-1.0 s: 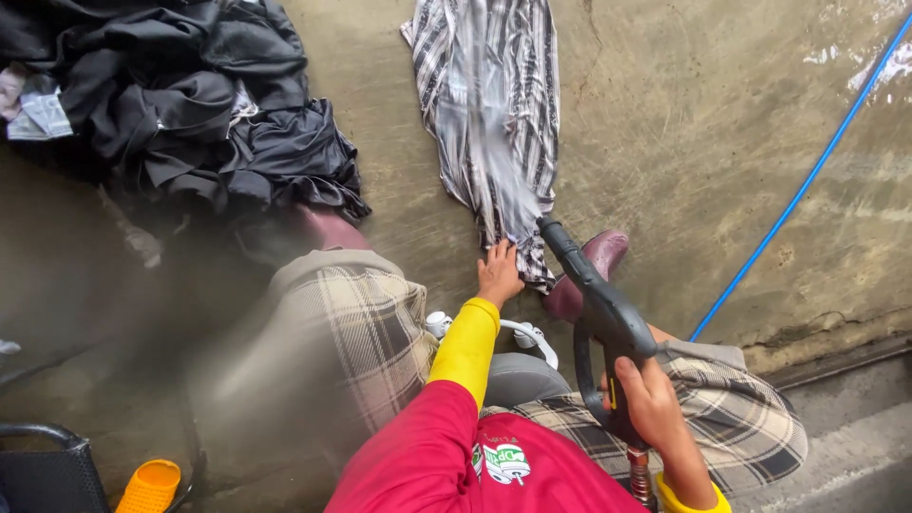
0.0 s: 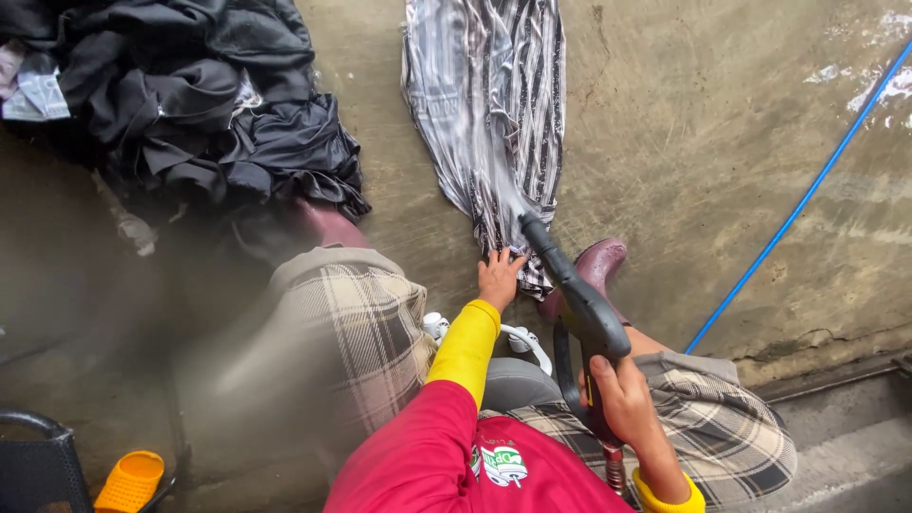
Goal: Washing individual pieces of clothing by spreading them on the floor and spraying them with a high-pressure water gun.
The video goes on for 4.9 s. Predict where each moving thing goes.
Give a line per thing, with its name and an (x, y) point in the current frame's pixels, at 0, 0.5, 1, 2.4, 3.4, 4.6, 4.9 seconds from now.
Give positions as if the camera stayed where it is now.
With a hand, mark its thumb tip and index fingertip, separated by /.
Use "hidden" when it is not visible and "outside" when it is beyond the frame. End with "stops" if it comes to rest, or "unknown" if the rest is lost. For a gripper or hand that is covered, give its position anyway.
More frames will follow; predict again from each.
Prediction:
black and white striped garment: (487, 121) (488, 127) (496, 176) (505, 192) (507, 189) (501, 181) (505, 173)
black high-pressure water gun: (589, 311) (620, 305) (656, 305) (728, 273) (603, 318) (618, 328) (617, 321)
left hand: (507, 280)/(524, 258) (510, 261)/(512, 258) (538, 316)/(544, 314) (508, 326)/(520, 309) stops
right hand: (596, 358)/(587, 380) (626, 351)/(604, 378) (658, 353)/(631, 379) (725, 315)/(713, 330) (619, 369)/(605, 393) (624, 379)/(600, 404) (625, 368)/(614, 384)

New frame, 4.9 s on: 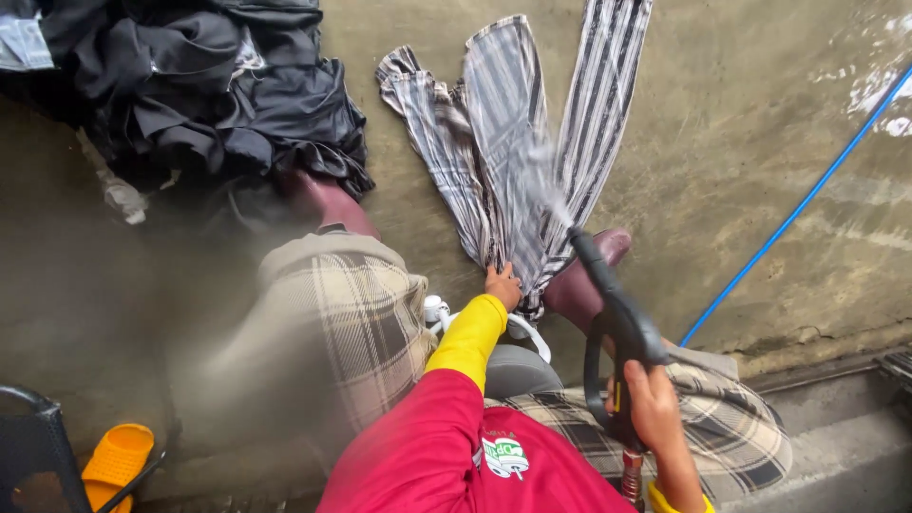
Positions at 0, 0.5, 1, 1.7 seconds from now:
black high-pressure water gun: (624, 321) (582, 340) (569, 343) (611, 333)
right hand: (630, 368)/(617, 384) (598, 385)/(594, 405) (588, 388)/(588, 408) (617, 384)/(593, 410)

